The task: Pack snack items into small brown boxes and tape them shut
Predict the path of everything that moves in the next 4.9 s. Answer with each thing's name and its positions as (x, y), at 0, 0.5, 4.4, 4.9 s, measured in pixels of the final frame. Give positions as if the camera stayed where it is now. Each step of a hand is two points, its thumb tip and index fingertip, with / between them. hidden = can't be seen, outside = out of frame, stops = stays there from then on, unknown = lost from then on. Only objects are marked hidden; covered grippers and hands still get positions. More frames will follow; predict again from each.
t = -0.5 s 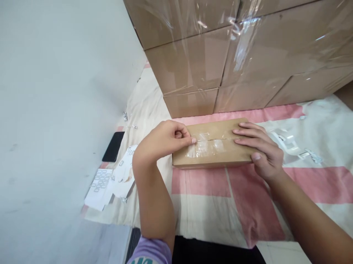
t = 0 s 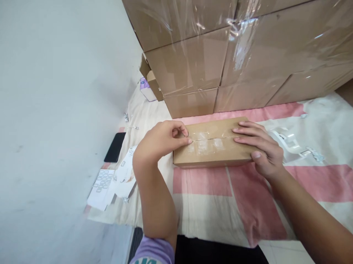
small brown cardboard box: (213, 143) (214, 143) (224, 139) (224, 139)
white sticker sheet with brown stain: (126, 173) (126, 173) (160, 166) (160, 166)
left hand: (191, 140)/(185, 137) (196, 145)/(189, 126) (152, 156)/(155, 155) (152, 156)/(154, 156)

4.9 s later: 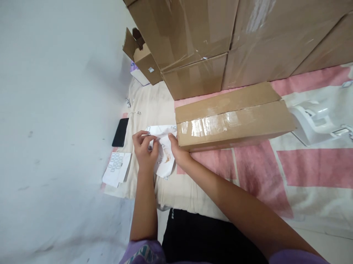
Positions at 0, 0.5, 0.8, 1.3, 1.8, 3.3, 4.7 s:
small brown cardboard box: (232, 117) (232, 117) (232, 117) (232, 117) (232, 117) (232, 117) (223, 116)
white sticker sheet with brown stain: (163, 150) (163, 150) (163, 150) (164, 149) (164, 150) (161, 148) (150, 155)
strip of clear tape: (203, 125) (203, 125) (203, 125) (203, 125) (203, 125) (203, 125) (205, 107)
left hand: (154, 140)/(156, 140) (154, 141)/(156, 142) (154, 141)/(156, 142) (154, 142)/(156, 143) (153, 142)/(155, 143) (153, 140)/(147, 135) (202, 98)/(196, 82)

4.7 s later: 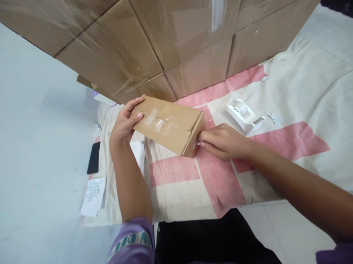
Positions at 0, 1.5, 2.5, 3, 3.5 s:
small brown cardboard box: (168, 126) (168, 120) (166, 123) (163, 127) (338, 96)
strip of clear tape: (156, 120) (159, 114) (160, 116) (156, 117) hidden
left hand: (144, 115)/(143, 100) (146, 112)/(145, 101) (145, 113)/(145, 102) (143, 113)/(145, 102) (157, 111)/(166, 115)
right hand: (203, 144)/(204, 147) (206, 133)/(218, 134) (209, 126)/(226, 125) (189, 152)/(198, 110) unknown

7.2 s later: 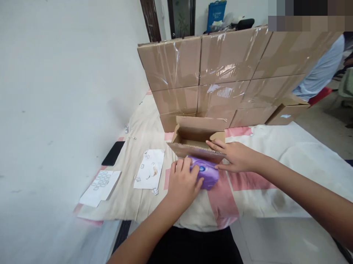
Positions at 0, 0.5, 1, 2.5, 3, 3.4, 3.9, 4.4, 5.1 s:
small brown cardboard box: (199, 141) (189, 140) (198, 149) (192, 151) (195, 152) (195, 151) (193, 153) (190, 155) (185, 155)
purple soft pack: (203, 173) (193, 200) (201, 140) (190, 149) stops
left hand: (201, 178)/(198, 171) (183, 212)/(173, 183) (205, 144)/(203, 127) (172, 134)/(177, 138) (176, 154)/(185, 138) (201, 164)/(195, 147) (195, 166)/(194, 148) (214, 175)/(214, 168) (243, 165)/(239, 143)
right hand: (215, 165)/(207, 145) (208, 154)/(210, 145) (226, 164)/(225, 157) (213, 158)/(210, 157) (214, 151)/(215, 134) (217, 149)/(213, 149) (233, 149)/(224, 146) (249, 141)/(245, 154) (244, 151)/(246, 155)

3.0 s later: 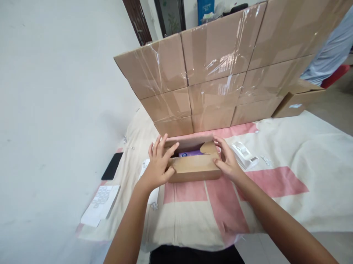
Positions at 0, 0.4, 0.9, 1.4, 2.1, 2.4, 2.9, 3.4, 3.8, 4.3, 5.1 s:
small brown cardboard box: (192, 160) (192, 160) (191, 160) (187, 165) (181, 165) stops
left hand: (170, 165)/(179, 146) (199, 175)/(192, 154) (193, 176)/(190, 156) (214, 188)/(214, 178) (250, 169)/(242, 143) (251, 168)/(242, 143) (254, 168)/(240, 141) (257, 167)/(240, 141) (256, 167)/(241, 142) unknown
right hand: (213, 158)/(211, 139) (215, 156)/(211, 156) (234, 155)/(224, 151) (254, 141)/(250, 156) (249, 153)/(252, 157) (248, 153)/(250, 156) (262, 164)/(265, 165) (256, 163)/(259, 168) (252, 163)/(260, 170) (250, 162)/(257, 169) (260, 169)/(267, 172)

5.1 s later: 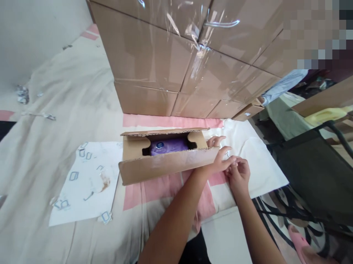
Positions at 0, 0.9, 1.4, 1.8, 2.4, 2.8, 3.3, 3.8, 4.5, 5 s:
small brown cardboard box: (165, 155) (165, 155) (167, 149) (168, 148) (169, 147) (170, 145) (168, 143) (168, 142) (169, 138) (171, 138)
strip of clear tape: hidden hidden (148, 146) (147, 145) (151, 144) (154, 142) (154, 138) (153, 141) (153, 133) (152, 131)
left hand: (233, 158)/(231, 150) (257, 158)/(258, 166) (147, 140)/(149, 144) (144, 137)/(145, 140) (151, 139)/(150, 138) (155, 140)/(151, 136) (158, 135)/(146, 130) (154, 137)/(151, 132) (157, 125)/(153, 123) (152, 123)/(157, 112)
right hand: (233, 160)/(234, 163) (214, 152)/(219, 130) (198, 149)/(189, 142) (199, 148)/(189, 141) (201, 147)/(190, 140) (202, 147)/(190, 139) (199, 148)/(189, 139) (199, 148)/(189, 139) (198, 147)/(189, 137) (194, 148)/(188, 139)

